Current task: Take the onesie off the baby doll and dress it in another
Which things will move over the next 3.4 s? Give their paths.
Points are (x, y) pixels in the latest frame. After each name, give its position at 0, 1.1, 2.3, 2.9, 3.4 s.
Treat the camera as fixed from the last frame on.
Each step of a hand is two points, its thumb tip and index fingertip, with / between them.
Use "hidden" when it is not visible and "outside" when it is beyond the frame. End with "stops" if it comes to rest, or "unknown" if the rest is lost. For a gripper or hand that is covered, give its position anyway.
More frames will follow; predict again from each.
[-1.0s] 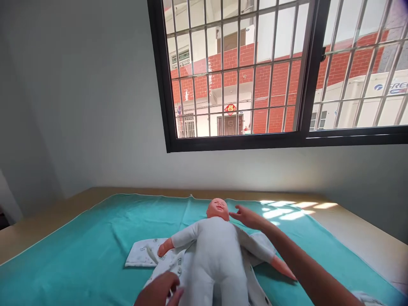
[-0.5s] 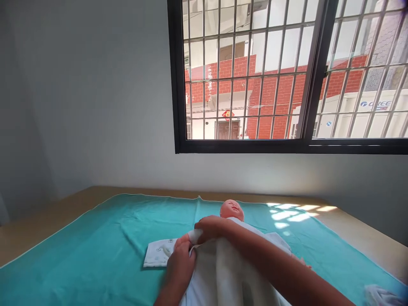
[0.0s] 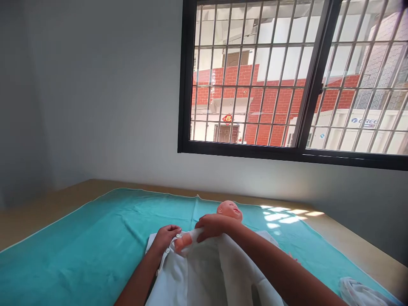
baby doll: hidden (230, 246) (224, 256) (224, 256) (230, 265)
white printed long-sleeved onesie: (188, 272) (200, 256) (224, 268) (210, 273) (228, 287)
left hand: (185, 227)/(181, 230) (207, 226)/(199, 223) (266, 297)/(262, 292) (210, 229)/(208, 223) (249, 237)/(250, 235)

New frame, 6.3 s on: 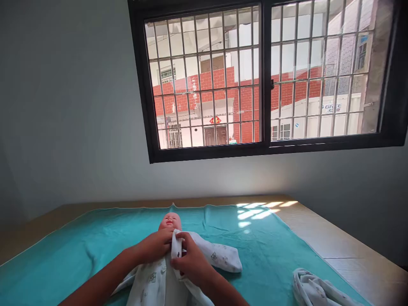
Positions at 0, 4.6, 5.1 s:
white printed long-sleeved onesie: (172, 272) (182, 269) (182, 269)
white leaf-patterned baby garment: (320, 292) hidden outside
right hand: (175, 265)/(174, 239) outside unknown

